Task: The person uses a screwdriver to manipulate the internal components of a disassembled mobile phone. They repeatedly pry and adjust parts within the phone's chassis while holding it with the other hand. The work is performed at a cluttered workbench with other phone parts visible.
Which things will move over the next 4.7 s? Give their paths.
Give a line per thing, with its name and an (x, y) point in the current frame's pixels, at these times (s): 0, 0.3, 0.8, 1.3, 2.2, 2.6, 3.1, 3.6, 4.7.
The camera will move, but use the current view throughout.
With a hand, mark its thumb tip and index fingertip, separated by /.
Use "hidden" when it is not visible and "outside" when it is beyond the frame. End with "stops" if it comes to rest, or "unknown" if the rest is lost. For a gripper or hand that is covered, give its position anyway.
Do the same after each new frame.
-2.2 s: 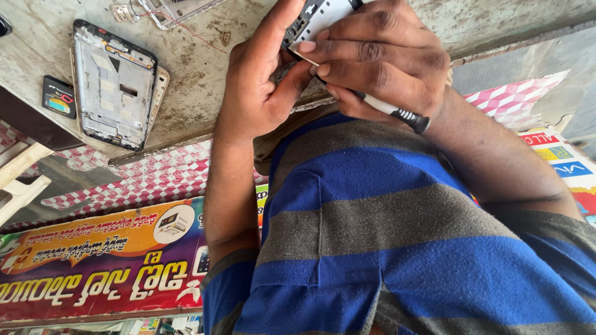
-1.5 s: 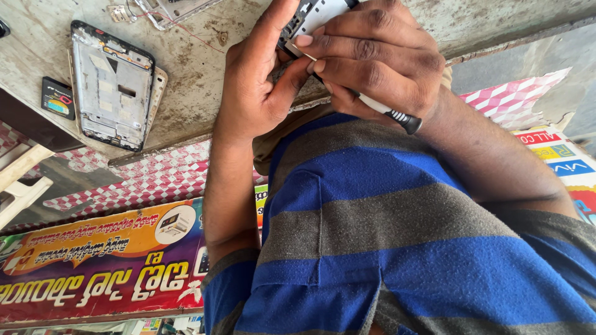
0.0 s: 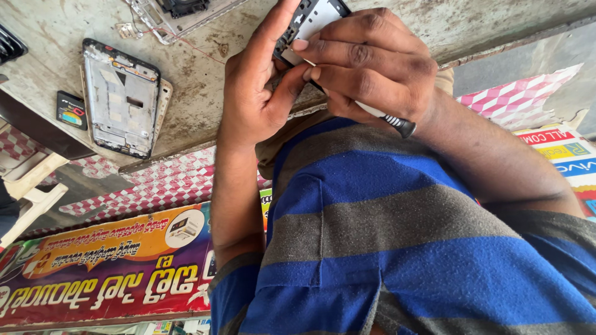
right hand: (317, 84)/(320, 72) (323, 78)/(321, 73) (316, 83)/(321, 74) (311, 80)/(318, 74) (327, 62)/(330, 61) (317, 80)/(321, 70) (323, 70)/(325, 67) (321, 78)/(326, 70) (325, 79)/(326, 74)

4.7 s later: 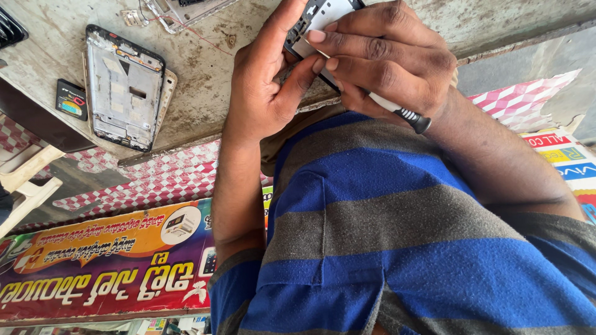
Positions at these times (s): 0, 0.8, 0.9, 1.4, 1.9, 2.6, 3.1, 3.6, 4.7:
black phone chassis with silver plate: (340, 37) (340, 36) (339, 37) (331, 44) (331, 45) (323, 43) (304, 63) (306, 56) (311, 70)
black and white screwdriver: (372, 94) (376, 92) (378, 92) (434, 42) (409, 51) (424, 40) (409, 48) (378, 66) (415, 63)
left hand: (317, 57)/(299, 4) (317, 55)/(298, 0) (318, 55)/(297, 0) (302, 39)/(289, 1) (325, 54)/(302, 32) (184, 163)/(189, 143) (109, 149)/(70, 157) (306, 76)/(255, 45) (302, 67)/(285, 31)
right hand: (333, 72)/(335, 67) (335, 67)/(339, 67) (342, 65)/(341, 64) (402, 45)/(391, 29) (366, 53)/(368, 43) (394, 42)/(385, 37) (404, 79)/(373, 31) (347, 55)/(343, 40) (385, 53)/(389, 26)

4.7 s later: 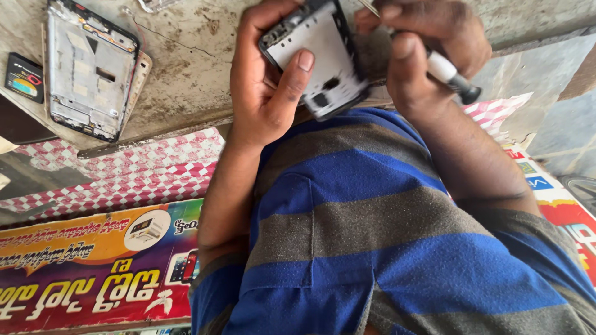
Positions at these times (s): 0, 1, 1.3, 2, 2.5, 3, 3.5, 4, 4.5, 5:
black phone chassis with silver plate: (315, 56) (321, 51) (321, 52) (321, 50) (321, 49) (324, 46) (323, 48) (324, 53) (319, 54) (317, 57)
black and white screwdriver: (424, 52) (396, 52) (393, 54) (403, 47) (403, 48) (408, 48) (405, 49) (393, 57) (389, 56) (382, 64)
left hand: (308, 52)/(293, 13) (307, 56)/outside (310, 57)/outside (309, 56)/(288, 1) (310, 57)/(290, 2) (313, 52)/outside (313, 54)/outside (314, 58)/outside (308, 58)/(295, 7) (305, 57)/(297, 5)
right hand: (397, 39)/(399, 15) (359, 29)/(362, 21) (362, 33)/(357, 26) (368, 24)/(366, 19) (367, 28)/(364, 20) (373, 25)/(372, 14) (371, 25)/(369, 16) (356, 34)/(356, 29) (346, 38)/(354, 30) (344, 48)/(348, 39)

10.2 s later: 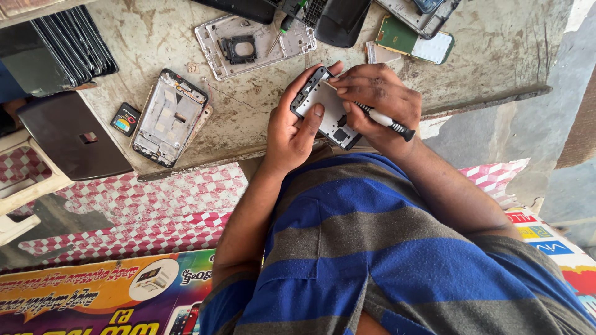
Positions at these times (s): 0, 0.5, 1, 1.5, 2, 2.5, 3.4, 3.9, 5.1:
black and white screwdriver: (369, 111) (369, 113) (368, 113) (368, 110) (368, 111) (372, 105) (515, 136) (508, 150) (490, 154)
left hand: (320, 105)/(315, 66) (320, 106)/(316, 68) (319, 106)/(316, 67) (320, 105)/(313, 65) (318, 104)/(313, 66) (319, 104)/(313, 63) (315, 99)/(300, 70) (316, 93)/(299, 67) (317, 97)/(305, 71)
right hand: (344, 101)/(344, 95) (342, 107)/(343, 98) (342, 106)/(341, 97) (343, 97)/(341, 90) (342, 103)/(341, 94) (348, 94)/(347, 86) (499, 121)/(495, 110) (512, 122)/(501, 127) (491, 127)/(491, 123)

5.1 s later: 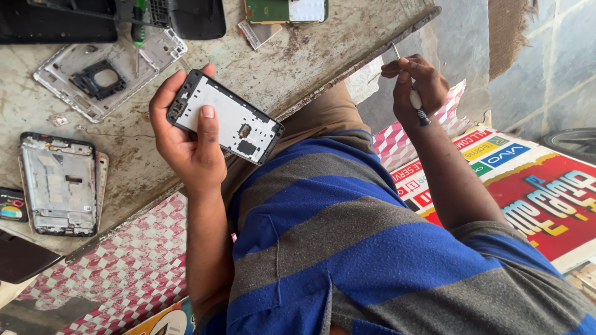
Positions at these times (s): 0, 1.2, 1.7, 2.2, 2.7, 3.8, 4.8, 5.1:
black phone chassis with silver plate: (225, 117) (241, 113) (232, 116) (243, 119) (237, 125) (238, 106) (259, 82) (259, 82)
black and white screwdriver: (413, 90) (374, 88) (380, 107) (267, 120) (254, 109) (238, 124) hidden hidden
left hand: (208, 106)/(182, 84) (205, 110)/(179, 84) (191, 125)/(167, 87) (205, 123)/(184, 92) (199, 121)/(176, 100) (196, 144)/(147, 133) (111, 226)/(101, 218) (91, 203)/(77, 206)
right hand: (403, 62)/(401, 58) (357, 77)/(360, 79) (352, 91)/(361, 96) (238, 117)/(237, 109) (218, 102)/(216, 93) (176, 135)/(200, 120) (248, 32)/(268, 49) (246, 6)/(262, 24)

